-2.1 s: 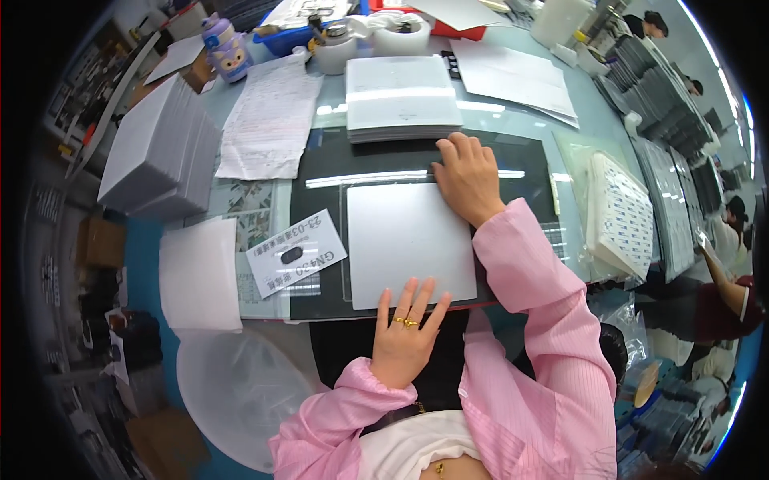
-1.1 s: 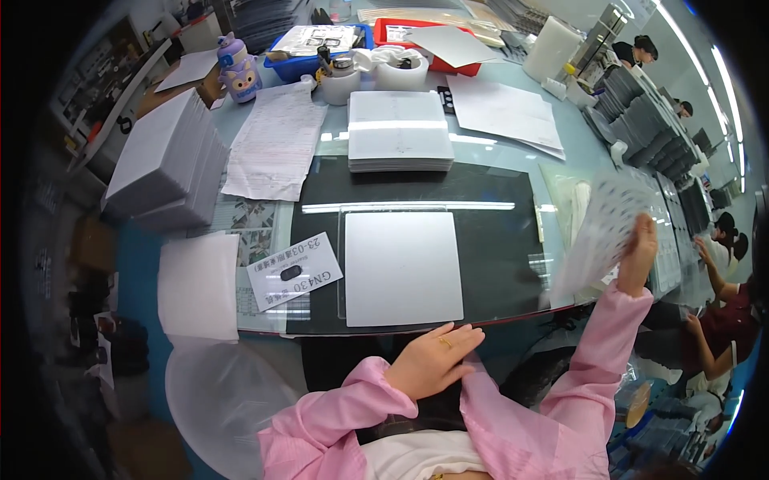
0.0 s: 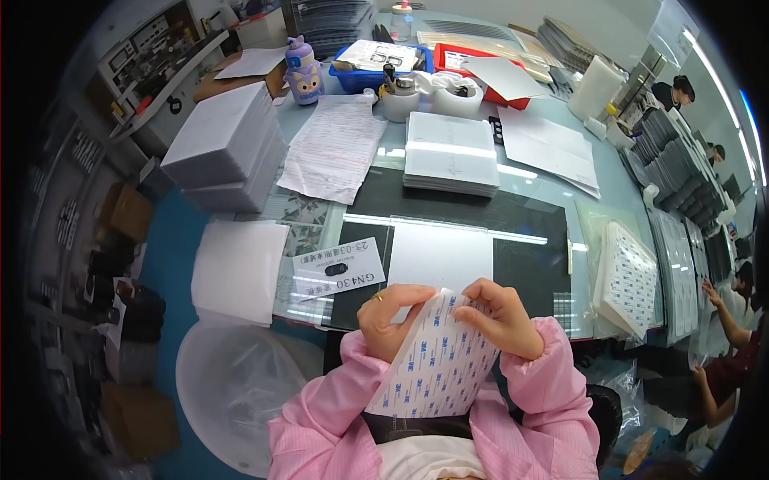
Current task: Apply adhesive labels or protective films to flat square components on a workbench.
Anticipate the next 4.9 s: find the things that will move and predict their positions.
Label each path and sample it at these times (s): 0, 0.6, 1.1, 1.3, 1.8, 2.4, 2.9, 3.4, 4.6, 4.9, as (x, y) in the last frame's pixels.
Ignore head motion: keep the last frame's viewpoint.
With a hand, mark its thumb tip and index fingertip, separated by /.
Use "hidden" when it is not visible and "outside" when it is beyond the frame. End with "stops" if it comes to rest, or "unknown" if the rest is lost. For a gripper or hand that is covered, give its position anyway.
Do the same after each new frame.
white adhesive sheet with blue 3M logos: (437, 358) (424, 359) (438, 355) (445, 381) (464, 384) (458, 369) (438, 371) (506, 265) (441, 268) (442, 266)
translucent white release liner: hidden hidden hidden hidden hidden hidden hidden (263, 270) (234, 272) (234, 272)
left hand: (440, 306)/(432, 294) (442, 322)/(429, 306) (427, 313)/(426, 315) (447, 334)/(450, 336) (458, 327)/(465, 336) (451, 314)/(465, 324) (454, 313)/(477, 319) (200, 237)/(205, 242) (401, 316)/(379, 275) (372, 323)/(365, 303)
right hand: (455, 313)/(460, 308) (452, 317)/(456, 303) (459, 306)/(474, 296) (451, 341)/(470, 344) (465, 326)/(481, 342) (482, 327)/(483, 337) (495, 326)/(482, 314) (598, 244)/(590, 240) (495, 269)/(512, 225) (492, 272)/(506, 236)

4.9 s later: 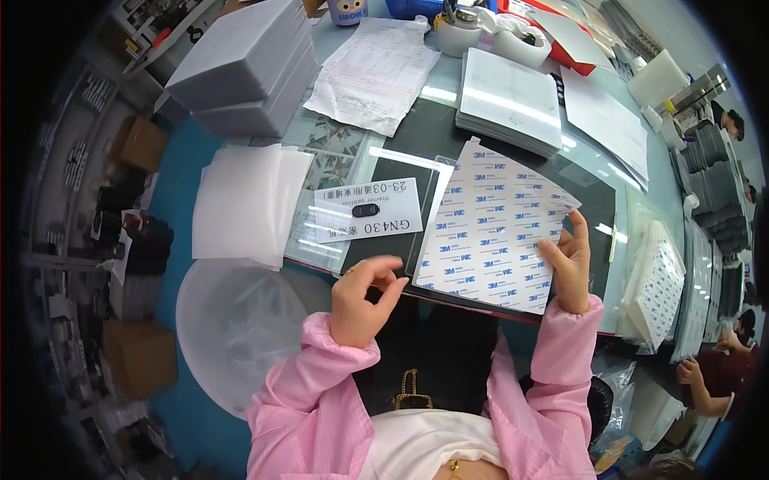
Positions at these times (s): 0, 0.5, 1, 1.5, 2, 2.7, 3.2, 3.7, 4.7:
left hand: (401, 280)/(397, 256) (407, 302)/(406, 295) (407, 304)/(410, 297) (405, 302)/(417, 292) (405, 301)/(417, 289) (407, 297)/(414, 287) (408, 298)/(414, 288) (403, 299)/(413, 288) (479, 330)/(494, 311)
right hand: (540, 243)/(559, 206) (535, 248)/(555, 211) (535, 249)/(555, 212) (535, 248)/(554, 213) (534, 249)/(554, 214) (535, 252)/(556, 216) (532, 252)/(557, 217) (529, 252)/(554, 218) (521, 254)/(548, 218)

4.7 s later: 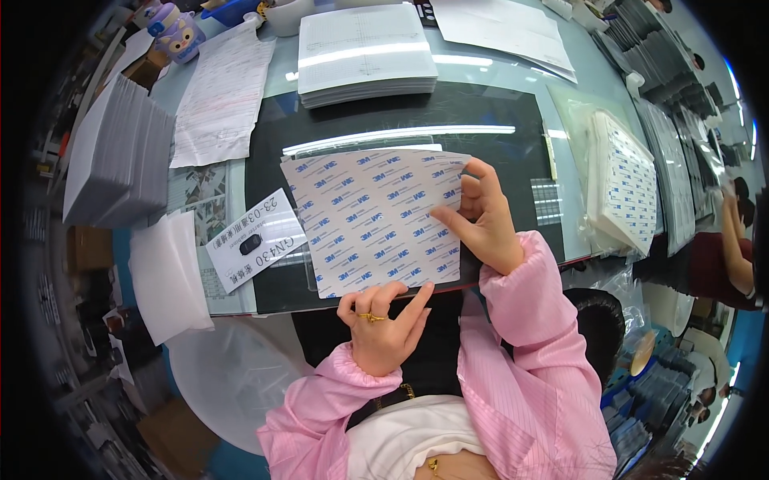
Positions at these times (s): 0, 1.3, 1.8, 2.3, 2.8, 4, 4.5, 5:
GN430 printed scraper card: (255, 242) (321, 342) (385, 235) (402, 159) (435, 349) (319, 246) (298, 310) (349, 281)
left hand: (421, 311)/(426, 289) (325, 343)/(331, 327) (397, 239)/(404, 226) (392, 172)/(401, 161) (433, 349)/(434, 343) (326, 246)/(330, 249) (285, 307)/(295, 294) (354, 320)/(350, 293)
right hand: (434, 214)/(450, 162) (452, 192)/(460, 157) (470, 167)/(461, 134) (498, 144)/(508, 114) (497, 145)/(509, 113) (507, 145)/(514, 116) (486, 157)/(485, 134) (377, 253)/(352, 244)

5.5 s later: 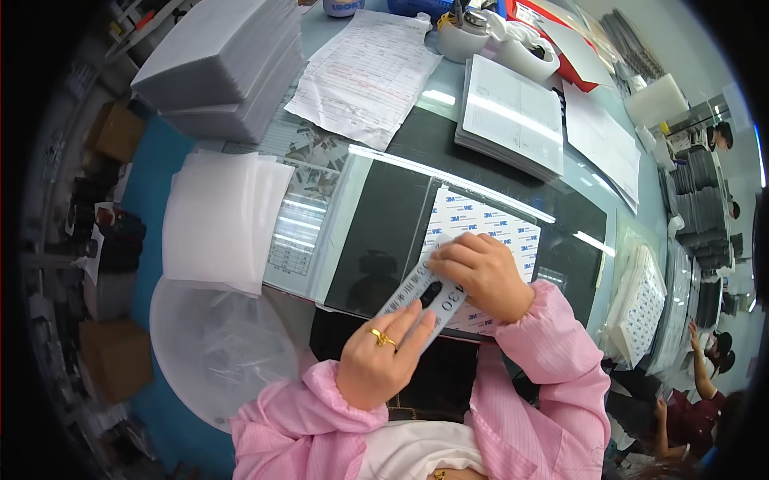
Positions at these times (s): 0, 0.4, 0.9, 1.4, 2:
GN430 printed scraper card: (429, 295) (431, 283) (438, 294) (345, 230) (342, 224)
left hand: (415, 338)/(429, 315) (414, 330)/(430, 303) (420, 340)/(436, 313) (326, 280)/(336, 253) (404, 321)/(397, 282)
right hand: (450, 279)/(434, 266) (448, 271)/(434, 255) (455, 282)/(440, 263) (441, 220)/(458, 228) (440, 234)/(459, 239)

